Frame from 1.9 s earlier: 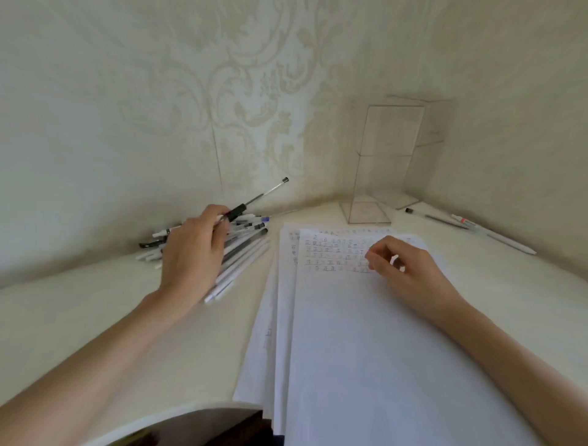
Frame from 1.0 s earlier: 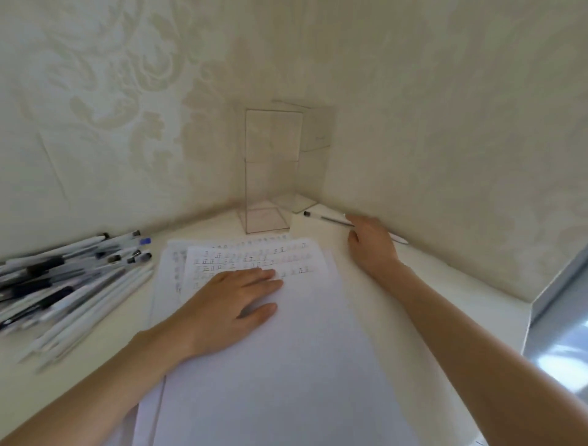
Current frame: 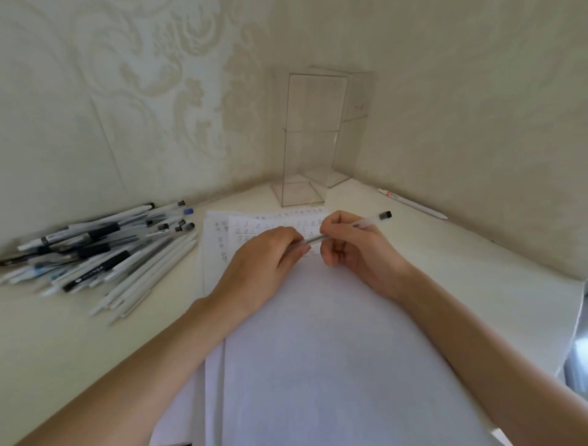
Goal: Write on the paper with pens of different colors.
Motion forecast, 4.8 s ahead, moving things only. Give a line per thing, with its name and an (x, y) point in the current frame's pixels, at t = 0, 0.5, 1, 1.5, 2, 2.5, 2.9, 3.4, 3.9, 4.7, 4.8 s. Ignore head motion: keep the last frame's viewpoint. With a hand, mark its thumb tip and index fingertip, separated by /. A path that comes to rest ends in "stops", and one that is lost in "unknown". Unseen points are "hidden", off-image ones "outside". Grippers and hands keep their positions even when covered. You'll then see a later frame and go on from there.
clear pen with black end: (342, 230) (346, 238) (380, 225) (365, 220) (366, 220) (364, 222) (366, 218) (364, 224) (348, 231) (195, 171) (149, 166)
left hand: (307, 244)/(303, 244) (322, 251)/(309, 257) (335, 273)/(337, 247) (333, 271)/(337, 250) (333, 270)/(338, 248) (333, 269)/(339, 248) (330, 268)/(333, 248) (304, 244)/(293, 251) (320, 251)/(307, 259) (188, 200)/(188, 183) (133, 190)/(131, 173)
right hand: (321, 226)/(327, 234) (324, 236)/(321, 240) (336, 227)/(351, 232) (333, 235)/(343, 238) (335, 235)/(348, 237) (334, 236)/(344, 239) (337, 236)/(349, 236) (335, 207)/(334, 229) (320, 214)/(330, 239) (312, 231)/(320, 238) (309, 234)/(315, 242)

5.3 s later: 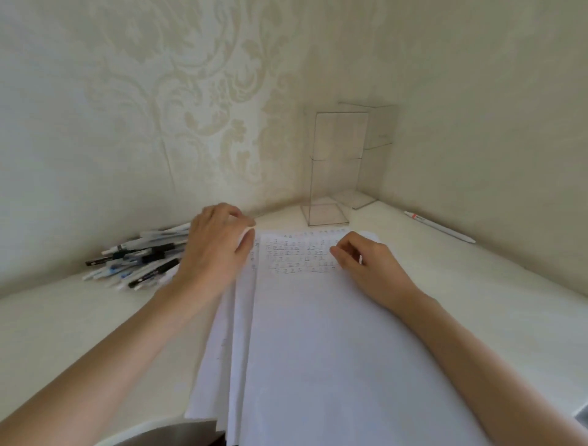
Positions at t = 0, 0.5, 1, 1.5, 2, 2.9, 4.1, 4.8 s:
white pen with orange band: (440, 227) (428, 221) (424, 231) (414, 226) (400, 230) (391, 239) (388, 240) (340, 265)
left hand: (246, 233)/(248, 227) (360, 280)/(369, 258) (359, 280)/(370, 257) (335, 259)/(342, 258) (361, 322)/(379, 291) (361, 323)/(379, 285) (360, 324)/(376, 292) (360, 310)/(359, 288)
right hand: (333, 248)/(339, 259) (428, 236)/(435, 225) (427, 232)/(434, 228) (392, 223)/(409, 231) (367, 231)/(391, 229) (358, 251)/(372, 254) (356, 254)/(369, 256) (342, 247)/(341, 236)

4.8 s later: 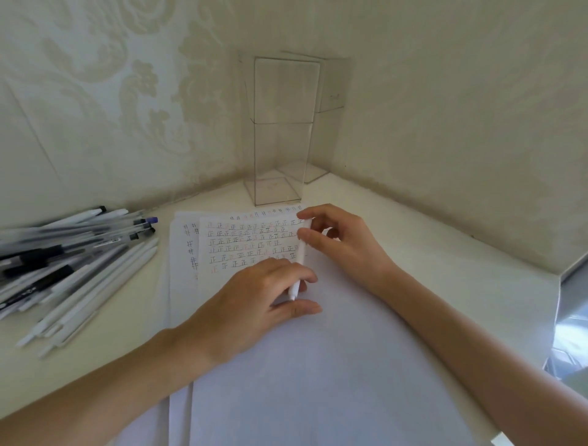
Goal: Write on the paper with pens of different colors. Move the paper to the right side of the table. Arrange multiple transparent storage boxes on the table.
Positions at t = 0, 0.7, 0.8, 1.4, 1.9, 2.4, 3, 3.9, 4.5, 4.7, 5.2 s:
white pen with orange band: (300, 257) (463, 300) outside outside hidden hidden hidden hidden hidden hidden hidden
stack of white paper: (294, 317) (294, 317) (294, 317) (294, 317) (294, 317) (294, 317) (278, 334) (417, 285) (441, 269) stops
transparent lidded storage box: (281, 131) (281, 131) (281, 131) (281, 131) (281, 131) (281, 131) (281, 131) (281, 131) (281, 131) (281, 137) (231, 164)
left hand: (326, 311)/(322, 280) outside/(490, 355) outside/(532, 401) outside/(484, 380) (368, 337)/(360, 275) (184, 288)/(176, 261) (214, 286)/(188, 253) (267, 292)/(262, 258) (247, 187)/(232, 146) (264, 164)/(232, 124) (220, 222)/(189, 155)
right hand: (298, 231)/(296, 218) (426, 235)/(428, 220) (529, 277)/(537, 258) outside (404, 293)/(389, 294) (306, 241)/(315, 233) (304, 253)/(317, 223) (322, 292)/(326, 254) (293, 151)/(311, 134) (300, 170)/(305, 131) (272, 217)/(267, 158)

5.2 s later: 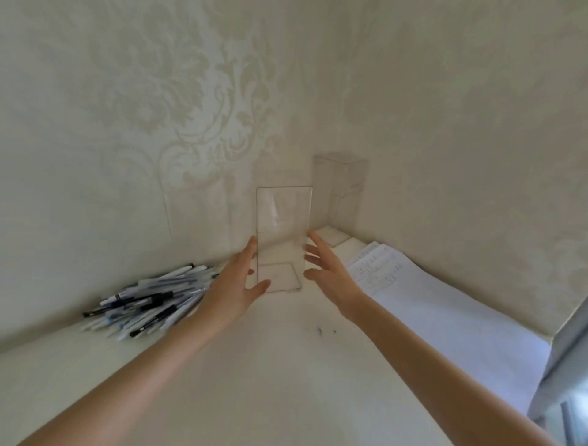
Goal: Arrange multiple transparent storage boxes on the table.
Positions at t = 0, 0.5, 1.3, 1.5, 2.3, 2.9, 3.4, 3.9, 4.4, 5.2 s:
transparent lidded storage box: (281, 239) (275, 245) (281, 243) (280, 244) (283, 236) (268, 231) (251, 240) (252, 256) (258, 257) (261, 256)
second transparent lidded storage box: (337, 199) (337, 199) (337, 199) (337, 199) (337, 198) (329, 207) (324, 242) stops
left hand: (272, 279)/(254, 233) (288, 263)/(256, 205) (290, 266)/(251, 214) (293, 264)/(251, 214) (297, 271)/(260, 230) (282, 267)/(245, 234) (266, 279)/(227, 243) (268, 294)/(239, 251) (271, 299)/(237, 256) (293, 247)/(266, 212)
right hand: (308, 277)/(305, 234) (279, 226)/(302, 194) (295, 184)/(307, 152) (313, 211)/(319, 187) (329, 216)/(359, 205) (305, 225)/(347, 217) (291, 253)/(355, 240) (255, 249)/(296, 201) (244, 181)/(296, 140) (336, 214)/(364, 172)

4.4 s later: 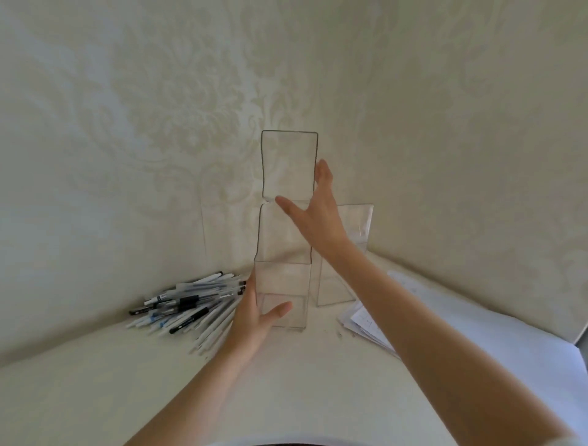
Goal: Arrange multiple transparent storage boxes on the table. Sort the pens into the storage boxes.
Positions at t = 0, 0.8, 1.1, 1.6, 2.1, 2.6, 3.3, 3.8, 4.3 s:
left hand: (295, 302)/(264, 263) (317, 253)/(293, 222) (340, 254)/(310, 209) (342, 239)/(300, 201) (347, 179)/(323, 148) (343, 250)/(326, 228) (322, 273)/(322, 267) (321, 274)/(322, 252) (229, 320)/(220, 288)
right hand: (275, 196)/(318, 161) (354, 225)/(379, 188) (347, 221)/(354, 197) (358, 196)/(360, 194) (364, 202)/(368, 166) (357, 153)/(364, 160) (365, 190)/(356, 209) (368, 189)/(363, 206) (286, 306)/(281, 295)

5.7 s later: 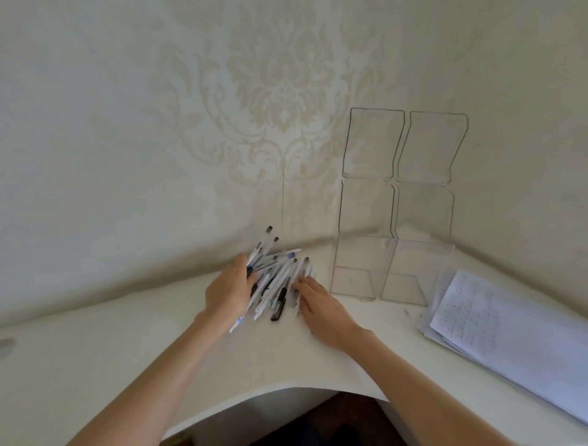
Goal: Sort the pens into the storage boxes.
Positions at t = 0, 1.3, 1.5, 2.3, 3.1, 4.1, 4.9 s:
bunch of pens with black and blue ends: (255, 259) (346, 205) (374, 175) (358, 245) (354, 257) stops
bunch of white and clear pens: hidden hidden hidden hidden (232, 310) (230, 297) (312, 190)
bunch of white pens: (303, 283) (303, 283) (303, 283) (303, 283) (303, 283) (290, 280) (409, 170)
left hand: (254, 266)/(244, 267) (354, 206)/(345, 218) (367, 161)/(374, 174) (362, 184)/(358, 166) (253, 284)/(239, 278) (250, 268)/(234, 283) (312, 158)/(323, 161)
right hand: (301, 296)/(292, 278) (342, 190)/(337, 201) (382, 148)/(375, 159) (364, 172)/(380, 169) (307, 276)/(330, 295) (280, 277)/(285, 285) (391, 172)/(387, 189)

